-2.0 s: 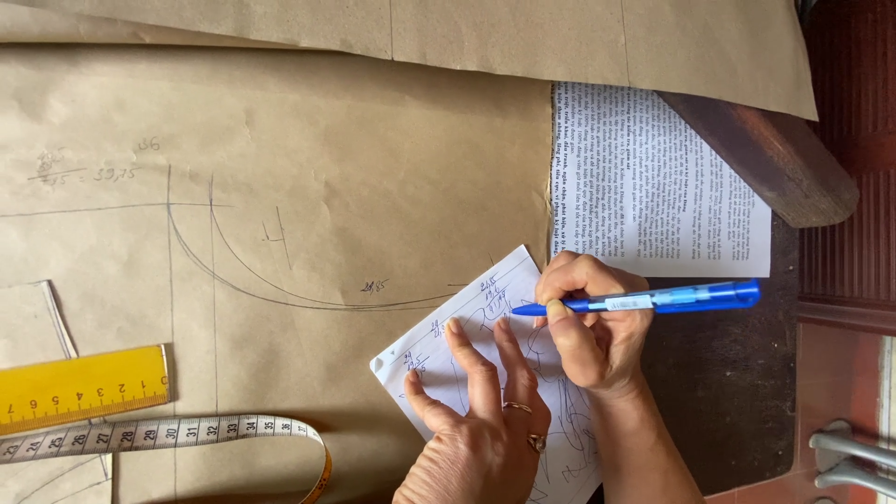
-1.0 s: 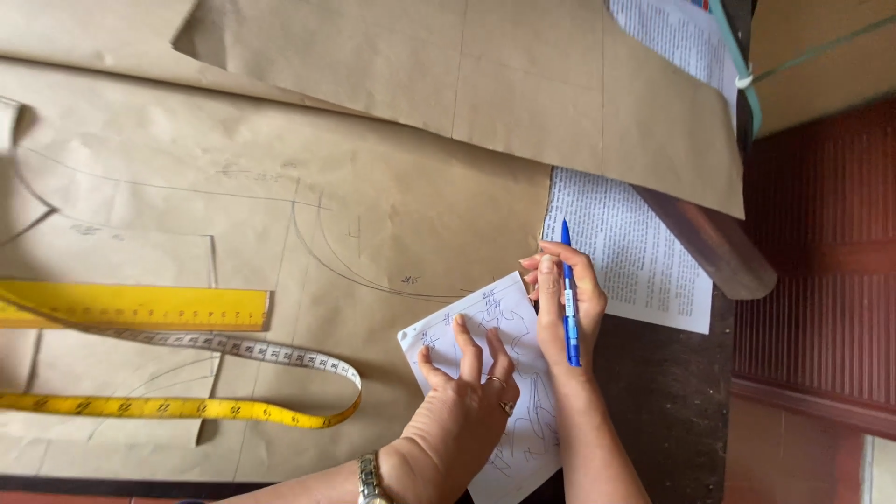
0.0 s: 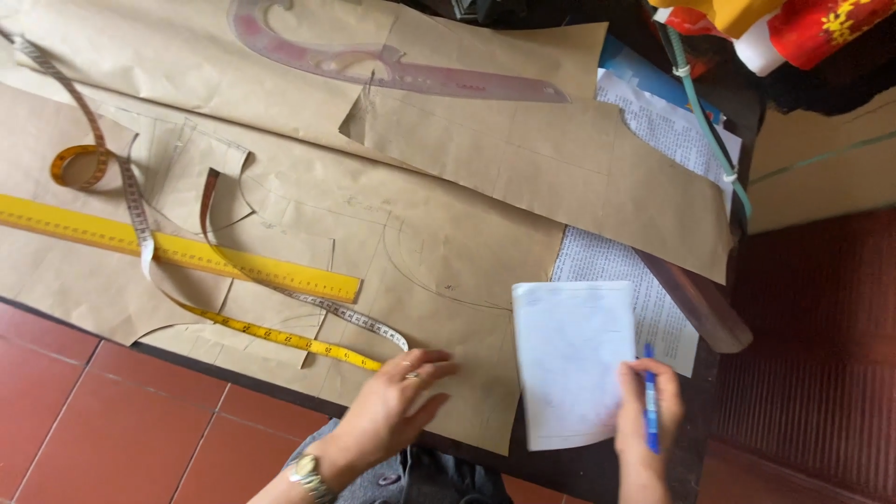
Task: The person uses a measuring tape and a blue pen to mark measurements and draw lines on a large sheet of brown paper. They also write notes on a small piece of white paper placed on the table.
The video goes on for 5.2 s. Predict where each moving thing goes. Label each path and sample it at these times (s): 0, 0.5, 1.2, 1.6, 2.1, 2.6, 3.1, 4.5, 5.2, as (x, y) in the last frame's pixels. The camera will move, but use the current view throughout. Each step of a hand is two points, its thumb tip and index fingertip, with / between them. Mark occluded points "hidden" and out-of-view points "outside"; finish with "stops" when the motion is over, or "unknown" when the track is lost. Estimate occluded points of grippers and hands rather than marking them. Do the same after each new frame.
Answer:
blue pen: (651, 400) (600, 388) (365, 368) (366, 373) (359, 333) (419, 312) (486, 335) stops
small white note paper: (574, 364) (597, 352) stops
yellow and white measuring tape: (210, 315) (210, 315) (208, 291) (227, 288) (227, 310) (180, 311) (185, 317) stops
left hand: (446, 394)/(458, 365) (189, 345)/(234, 300) (168, 248)/(225, 234) (187, 256)/(228, 234) (172, 283)/(204, 285) (165, 267)/(190, 263) (210, 266)/(236, 252) (219, 267)/(243, 254) (222, 268)/(245, 255)
right hand: (621, 369)/(632, 367) (590, 358)/(583, 351) (352, 342)/(369, 328) (359, 344)/(373, 332) (360, 301)/(367, 278) (400, 280)/(413, 276) (470, 313)/(468, 309) stops

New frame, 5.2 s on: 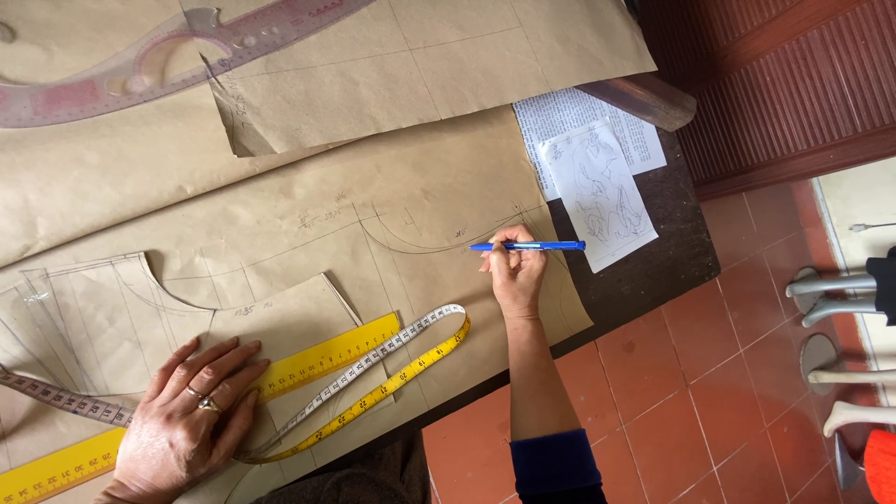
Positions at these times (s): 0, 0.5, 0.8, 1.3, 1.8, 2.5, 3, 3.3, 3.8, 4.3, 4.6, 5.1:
blue pen: (528, 246) (531, 248) (533, 246) (535, 246) (538, 245) (540, 245) (553, 246) (439, 273) (332, 315) stops
left hand: (252, 393)/(264, 362) (253, 394)/(265, 361) (253, 394)/(265, 361) (252, 392)/(266, 362) (252, 392)/(265, 361) (251, 392)/(264, 362) (244, 401)/(257, 367) (232, 413)/(246, 377) (257, 396)/(267, 359) (262, 378)/(264, 344) stops
right hand: (499, 244)/(493, 247) (503, 244)/(497, 245) (504, 242)/(498, 244) (507, 243)/(501, 242) (509, 244)/(503, 243) (511, 243)/(505, 243) (520, 247)/(520, 236) (399, 259)/(407, 251) (293, 311)/(290, 306) stops

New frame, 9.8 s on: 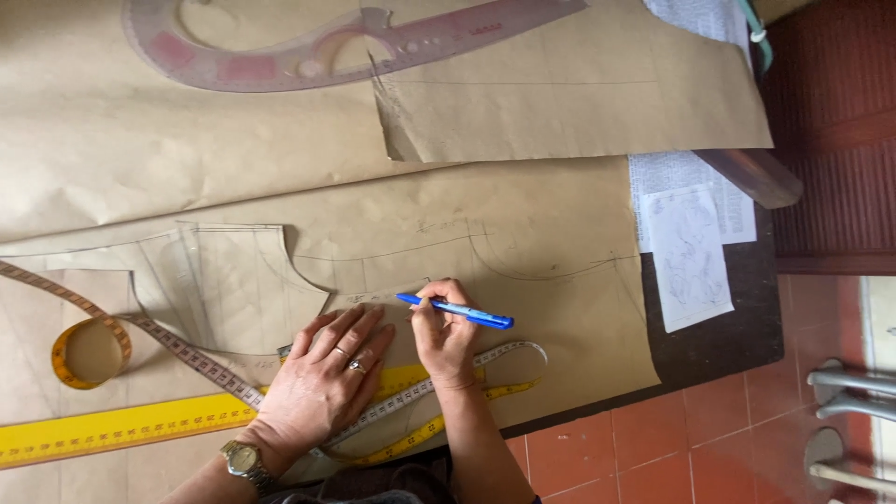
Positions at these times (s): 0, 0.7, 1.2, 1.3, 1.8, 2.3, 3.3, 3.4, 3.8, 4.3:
blue pen: (455, 309) (459, 309) (460, 311) (461, 309) (461, 310) (466, 308) (470, 305) (471, 306) (471, 304) (475, 300)
right hand: (424, 299)/(419, 302) (428, 298)/(422, 301) (429, 299)/(424, 303) (430, 300)/(425, 302) (430, 299)/(424, 300) (434, 298)/(428, 299) (440, 296)/(435, 297) (441, 298)/(435, 299) (441, 296)/(436, 296) (447, 291)/(441, 292)

